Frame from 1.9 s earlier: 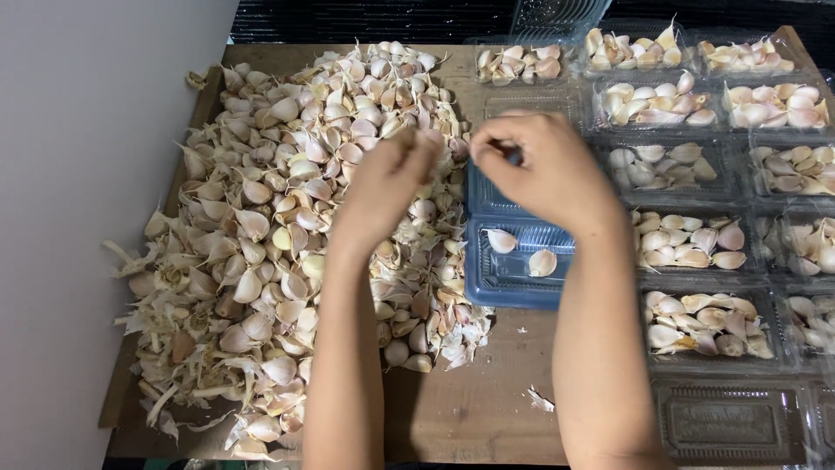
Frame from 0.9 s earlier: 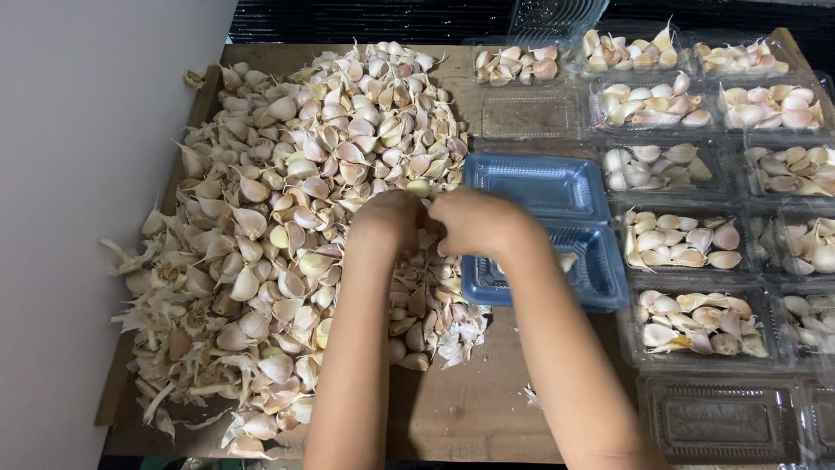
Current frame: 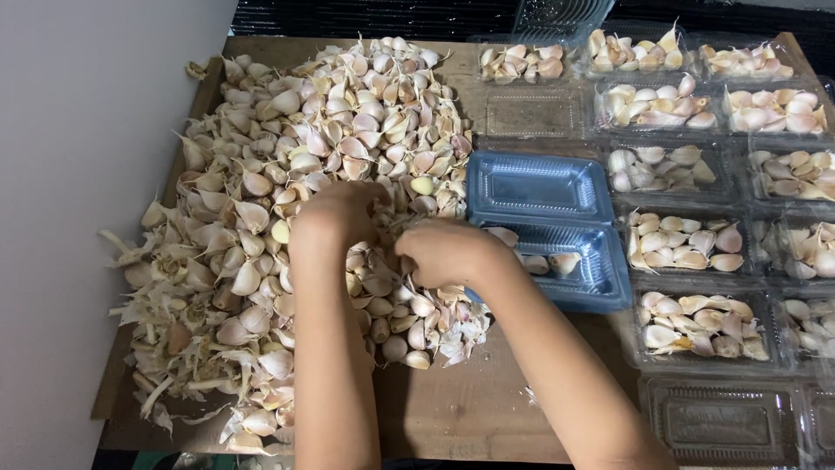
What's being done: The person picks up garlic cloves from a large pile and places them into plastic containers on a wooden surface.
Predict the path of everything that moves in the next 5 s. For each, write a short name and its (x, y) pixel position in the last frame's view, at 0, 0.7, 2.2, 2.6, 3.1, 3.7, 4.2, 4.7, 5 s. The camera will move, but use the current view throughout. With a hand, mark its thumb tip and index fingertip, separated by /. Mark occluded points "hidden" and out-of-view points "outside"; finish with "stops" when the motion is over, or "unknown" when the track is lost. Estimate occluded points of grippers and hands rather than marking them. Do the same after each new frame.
pinkish garlic clove: hidden hidden hidden (387, 247) (421, 205) (432, 193) (431, 193) (440, 191) (448, 189)
left hand: (366, 232)/(374, 208) (354, 218)/(356, 211) (357, 197)/(352, 195) (356, 204)/(350, 214) (371, 201)/(360, 203) (369, 233)/(377, 213) (387, 223)/(403, 194) (404, 240)/(418, 219) (416, 238)/(425, 230)
right hand: (417, 276)/(413, 276) (397, 298)/(401, 272) (379, 303)/(384, 294) (416, 261)/(375, 237) (422, 228)/(401, 203) (434, 207)/(408, 197) (430, 185)/(406, 180) (434, 187)/(415, 177) (443, 184)/(425, 177)

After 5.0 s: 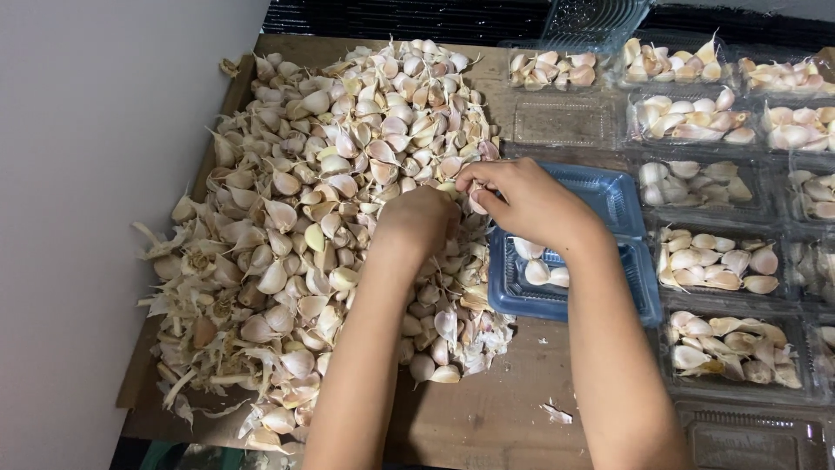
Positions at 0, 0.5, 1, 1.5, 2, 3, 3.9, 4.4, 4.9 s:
pinkish garlic clove: (478, 198) (476, 196) (467, 197) (473, 201) (471, 202) (460, 177) (452, 155) (443, 147) (456, 160)
left hand: (438, 244)/(447, 236) (424, 205)/(434, 178) (416, 215)/(434, 201) (454, 259)/(461, 249) (451, 248)/(450, 237) (464, 200)/(451, 192) (453, 161)/(444, 155) (441, 147)/(432, 139) (460, 172)/(446, 168)
right hand: (473, 193)/(454, 185) (478, 196)/(453, 192) (462, 208)/(444, 192) (471, 201)/(453, 189) (477, 210)/(457, 185) (475, 191)/(446, 144) (469, 153)/(458, 155) (463, 170)/(451, 165) (468, 166)/(468, 179)

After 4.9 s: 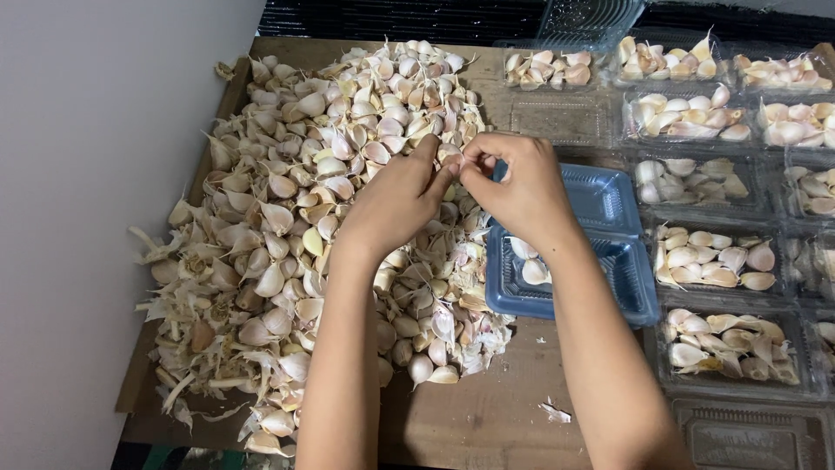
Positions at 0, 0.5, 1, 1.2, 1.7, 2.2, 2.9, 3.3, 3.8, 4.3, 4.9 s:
pinkish garlic clove: (451, 161) (449, 171) (451, 173) (452, 174) (447, 170) (452, 174) (444, 181) (447, 183) (450, 187) (524, 224) (570, 290)
left hand: (456, 173)/(442, 169) (452, 194)/(442, 190) (455, 208)/(445, 192) (456, 212)/(445, 191) (451, 207)/(439, 190) (448, 214)/(439, 200) (440, 214)/(425, 210) (445, 211)/(427, 210) (449, 221)/(432, 219) (536, 254)/(519, 239) (516, 233)/(523, 180)
right hand: (463, 167)/(464, 179) (491, 167)/(473, 180) (466, 182)/(457, 184) (467, 178)/(457, 178) (484, 168)/(474, 181) (468, 185)/(468, 195) (477, 180)/(463, 184) (466, 190)/(459, 196) (471, 191)/(464, 194) (539, 192)/(538, 208) (528, 212)/(523, 214)

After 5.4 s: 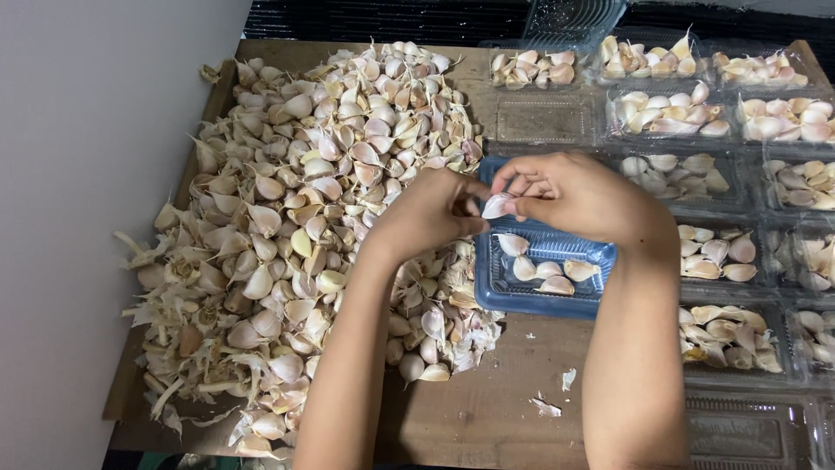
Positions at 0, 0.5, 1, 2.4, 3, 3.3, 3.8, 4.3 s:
pale pink pointed garlic clove: (497, 205) (493, 206) (534, 249) hidden (543, 254) stops
slender pale garlic clove: hidden hidden hidden hidden (427, 155) (487, 177) (500, 192) (452, 170)
plump white garlic clove: hidden hidden hidden (383, 151) (449, 144) (537, 183) (547, 176) (495, 170)
left hand: (486, 241)/(498, 213) (495, 225)/(491, 209) (515, 270)/(514, 257) (378, 200)/(375, 184) (435, 177)/(429, 151) (496, 191)/(509, 165) (506, 212)/(512, 193) (460, 179)/(467, 182)
right hand: (516, 207)/(493, 194) (516, 222)/(496, 205) (528, 245)/(518, 245) (385, 163)/(374, 160) (447, 148)/(430, 137) (532, 173)/(506, 178) (528, 186)/(514, 195) (471, 171)/(467, 162)

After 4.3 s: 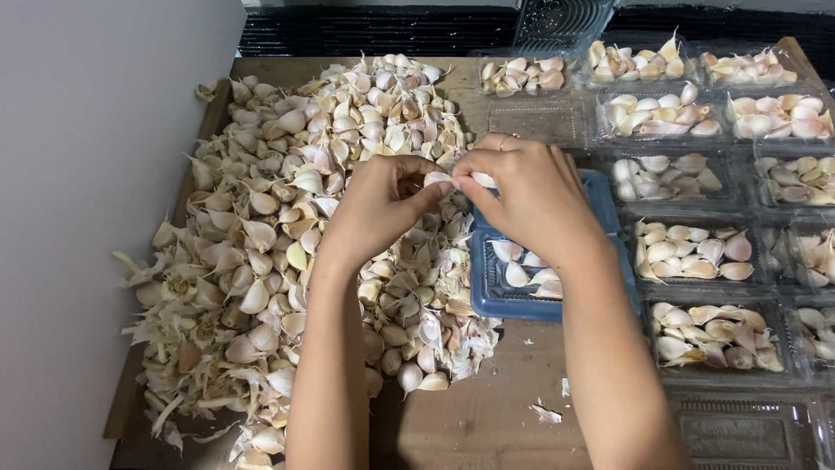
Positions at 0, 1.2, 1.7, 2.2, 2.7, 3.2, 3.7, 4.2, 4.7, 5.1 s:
slender pale garlic clove: (440, 180) (433, 198) (398, 199) (454, 195) (445, 197) (455, 203) (463, 207) (555, 272) (531, 274) (534, 275)
plump white garlic clove: (483, 179) (469, 199) (476, 215) (500, 210) (492, 185) (456, 224) (505, 220) (585, 253) (577, 260) (582, 268)
left hand: (448, 189)/(455, 192) (425, 222)/(429, 195) (401, 221)/(410, 192) (475, 208)/(469, 192) (444, 167)/(446, 179) (408, 208)/(419, 214) (474, 228)/(468, 204) (551, 288)/(569, 246) (519, 281)/(536, 261) (528, 277)/(529, 273)
right hand: (459, 181)/(455, 172) (465, 183)/(425, 185) (451, 224)/(445, 239) (480, 232)/(483, 229) (465, 197)/(460, 201) (459, 240)/(437, 234) (510, 228)/(520, 238) (595, 250)/(578, 257) (588, 257)/(574, 245) (590, 286)/(569, 263)

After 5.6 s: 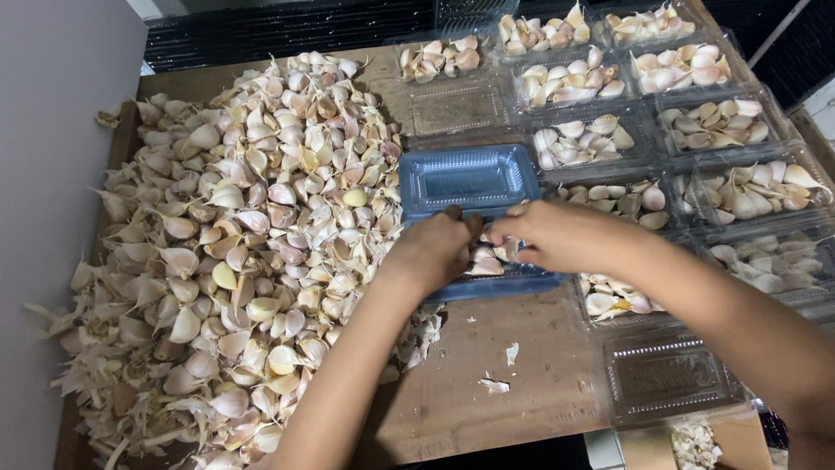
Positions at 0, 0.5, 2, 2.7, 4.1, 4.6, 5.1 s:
left hand: (461, 256)/(475, 237) (435, 260)/(440, 258) (293, 255)/(293, 232) (299, 251)/(298, 231) (260, 226)/(265, 202) (285, 243)/(288, 222) (292, 244)/(295, 222)
right hand: (521, 263)/(500, 254) (490, 269)/(483, 268) (344, 224)/(318, 219) (401, 334)/(380, 319) (317, 295)/(309, 280) (354, 298)/(363, 284) (351, 239)/(345, 236)

